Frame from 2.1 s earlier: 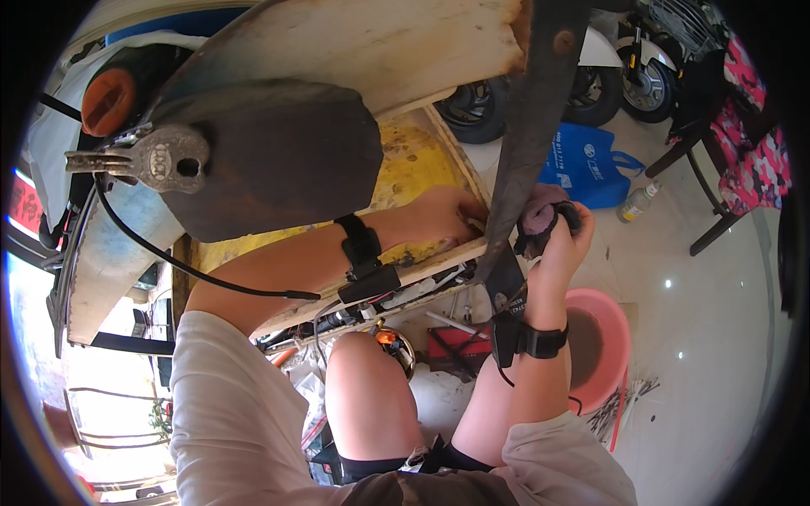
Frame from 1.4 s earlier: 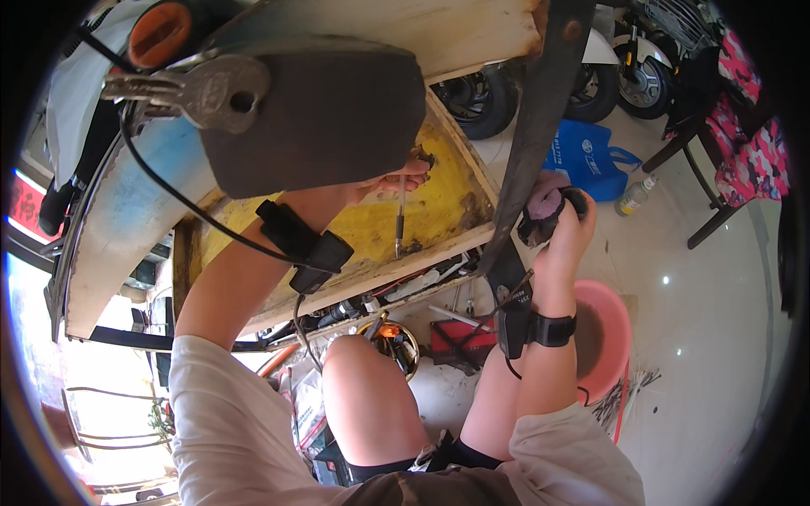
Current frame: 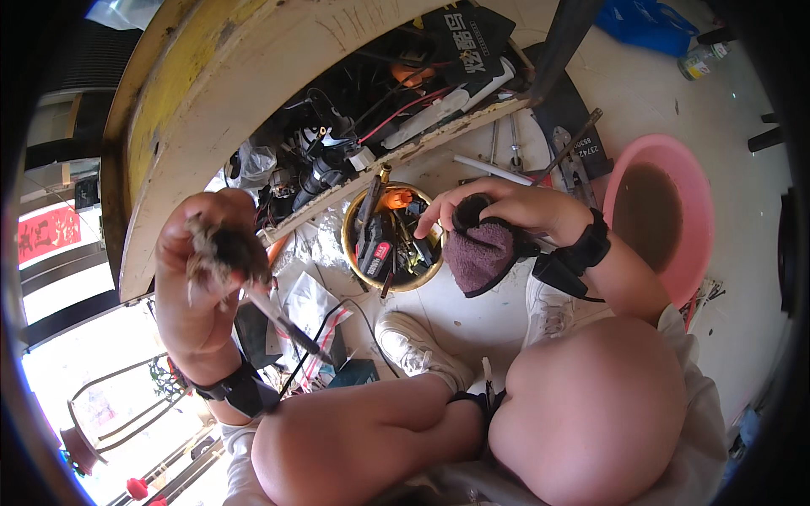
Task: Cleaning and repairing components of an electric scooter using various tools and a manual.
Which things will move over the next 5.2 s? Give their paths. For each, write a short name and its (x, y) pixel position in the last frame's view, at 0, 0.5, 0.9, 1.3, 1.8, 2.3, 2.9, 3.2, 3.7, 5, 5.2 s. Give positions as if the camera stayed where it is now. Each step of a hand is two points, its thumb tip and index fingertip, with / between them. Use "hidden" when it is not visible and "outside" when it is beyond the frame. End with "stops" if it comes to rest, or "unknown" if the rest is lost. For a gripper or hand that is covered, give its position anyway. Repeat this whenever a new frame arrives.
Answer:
purple and black cleaning cloth: (482, 250) (463, 258) (517, 211) (527, 188) (513, 205) (518, 208) (514, 232) (511, 236) (506, 236) (530, 207) (530, 207)
clump of brown debris: (227, 254) (420, 189) (427, 180) (441, 191) (439, 197) (448, 193) (459, 203) (465, 206) hidden (479, 258) (484, 266)
pen with black grip: (286, 324) (421, 232) hidden hidden hidden hidden hidden hidden hidden hidden hidden
left hand: (237, 268)/(227, 200) (426, 199)/(423, 187) (425, 186)/(424, 177) (443, 195)/(442, 186) (437, 198)/(444, 187) (447, 213)/(455, 186) (467, 213)/(467, 204) (473, 216)/(475, 208) (479, 248)/(479, 240) (462, 246)/(484, 244) (478, 274)/(484, 257)
right hand: (467, 227)/(439, 232) (451, 244)/(430, 242) (519, 187)/(510, 187) (537, 178)/(533, 178) (532, 189)/(505, 176) (539, 190)/(522, 179) (533, 211)/(506, 208) (526, 231)/(491, 216) (526, 229)/(484, 216) (543, 199)/(519, 187) (540, 198)/(516, 183)

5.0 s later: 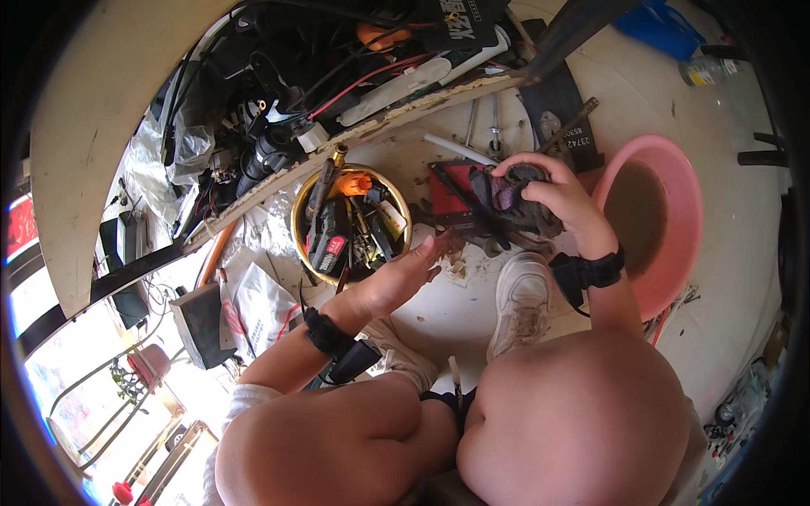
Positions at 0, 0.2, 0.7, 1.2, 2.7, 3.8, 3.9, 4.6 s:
purple and black cleaning cloth: (514, 200) (513, 199) (509, 207) (507, 207) (505, 207) (658, 326) stops
left hand: (430, 238)/(454, 234) (447, 267)/(453, 247) (446, 278)/(453, 265) (448, 282)/(455, 255) (454, 284)/(458, 273) (508, 174)/(546, 214) (519, 174)/(551, 216) (597, 226)/(621, 203)
right hand: (529, 192)/(502, 176) (526, 190)/(499, 171) (517, 201)/(490, 182) (513, 201)/(488, 182) (509, 202)/(485, 182) (683, 337)/(679, 309) (680, 339)/(676, 311) (665, 335)/(663, 312)

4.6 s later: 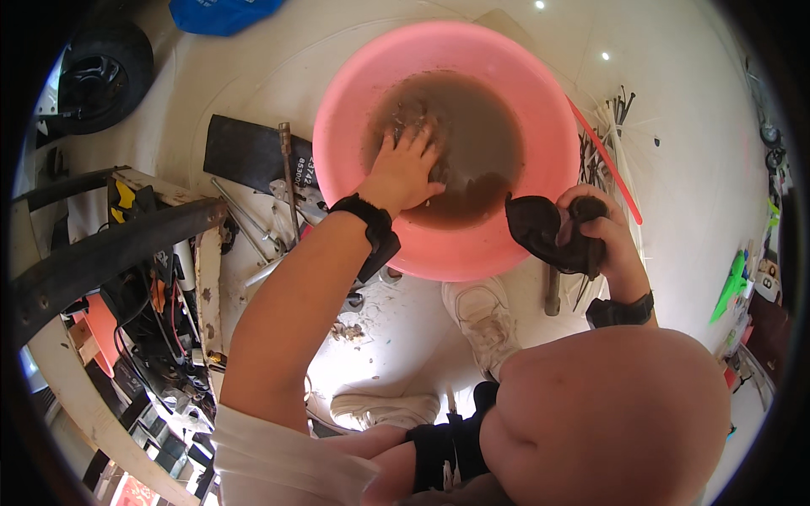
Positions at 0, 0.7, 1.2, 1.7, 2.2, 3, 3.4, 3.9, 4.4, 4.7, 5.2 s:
purple and black cleaning cloth: (557, 233) (548, 218) (479, 214) (513, 215) (532, 206) (451, 171) (436, 175) (438, 188) (73, 421) (124, 430) (101, 340)
left hand: (434, 179)/(435, 131) (427, 170)/(426, 146) (400, 115)/(418, 128) (461, 186)/(448, 135) (475, 170)/(465, 129) (447, 150)/(443, 131) (423, 156)/(418, 153) (424, 202)/(421, 155) (86, 436)/(60, 408) (122, 427)/(105, 419) (98, 344)/(85, 327)
right hand: (588, 230)/(562, 206) (575, 217)/(551, 194) (525, 212)/(493, 183) (542, 213)/(518, 188) (556, 208)/(533, 181) (494, 173)/(487, 123) (465, 193)/(459, 175) (485, 141)/(462, 127) (503, 130)/(491, 106) (520, 117)/(513, 92) (534, 142)/(520, 113)

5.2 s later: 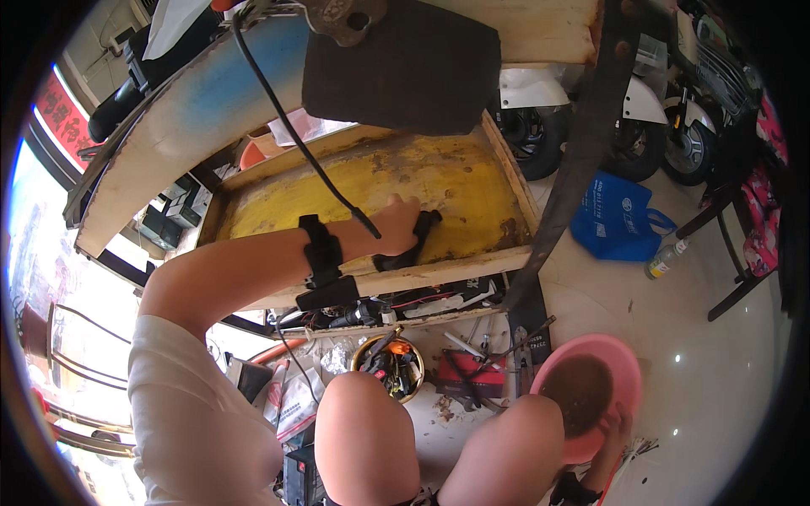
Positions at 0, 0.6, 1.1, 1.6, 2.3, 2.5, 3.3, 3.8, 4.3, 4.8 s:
purple and black cleaning cloth: (410, 240) (500, 228) (496, 239) (484, 217) (484, 270) (505, 302) (575, 377) (573, 383) (575, 389) (570, 378)
left hand: (410, 239)/(408, 217) (501, 225)/(521, 210) (503, 252)/(528, 243) (489, 215)/(508, 203) (488, 272)/(505, 246) (499, 303)/(521, 281) (568, 372)/(584, 362) (566, 379)/(581, 369) (567, 387)/(582, 379) (559, 376)/(572, 367)
right hand: (615, 417)/(619, 406) (622, 430)/(621, 424) (609, 441)/(605, 440) (614, 439)/(610, 437) (529, 329)/(544, 281) (518, 320)/(521, 292) (584, 403)/(588, 395) (579, 405)/(587, 398) (574, 390)/(573, 387) (590, 395)/(595, 390)

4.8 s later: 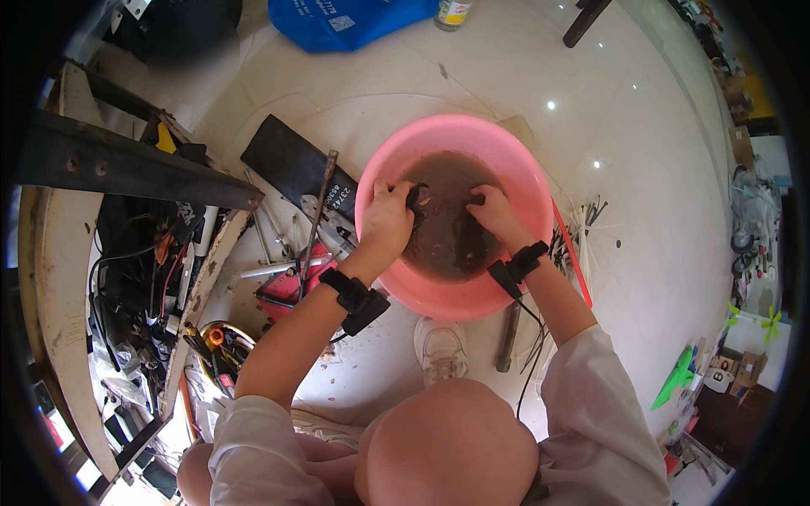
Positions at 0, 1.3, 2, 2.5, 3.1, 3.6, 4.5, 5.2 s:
purple and black cleaning cloth: (419, 202) (451, 208) (439, 232) (438, 215) (454, 227) (454, 178) (460, 239) (488, 202)
left hand: (402, 211)/(408, 188) (419, 228)/(441, 189) (412, 254)/(417, 251) (413, 241)/(411, 235) (425, 228)/(420, 225) (403, 189)/(399, 178) (413, 237)/(414, 231) (459, 223)/(470, 198)
right hand: (470, 199)/(471, 189) (465, 210)/(459, 191) (474, 234)/(468, 219) (480, 232)/(472, 218) (484, 226)/(480, 210) (520, 170)/(515, 160) (504, 231)/(495, 227) (501, 212)/(499, 182)

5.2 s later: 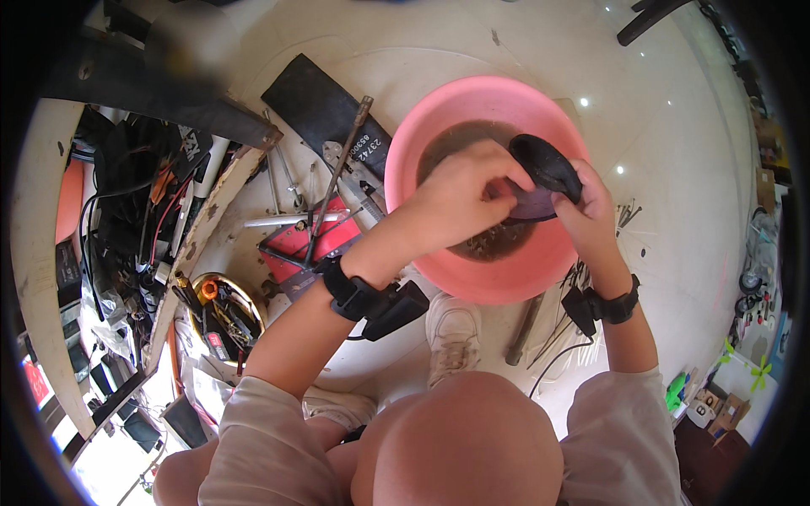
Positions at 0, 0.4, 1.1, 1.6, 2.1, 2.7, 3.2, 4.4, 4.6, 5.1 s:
purple and black cleaning cloth: (542, 180) (534, 196) (542, 207) (518, 200) (496, 189) (519, 194) (484, 209) (532, 258) (527, 260) (525, 258)
left hand: (508, 197)/(524, 171) (527, 196)/(524, 175) (527, 227)/(539, 192) (499, 212)/(504, 165) (479, 178)/(475, 200) (503, 190)/(502, 173) (472, 189)/(488, 217) (491, 218)/(502, 185) (488, 201)/(490, 162) (510, 179)/(509, 179)
right hand: (552, 194)/(554, 161) (541, 197)/(543, 163) (558, 196)/(545, 183) (540, 175)/(519, 176) (494, 180)/(498, 176) (533, 176)/(528, 172) (481, 193)/(492, 197) (538, 247)/(541, 240) (534, 250)/(539, 241) (531, 250)/(537, 241)

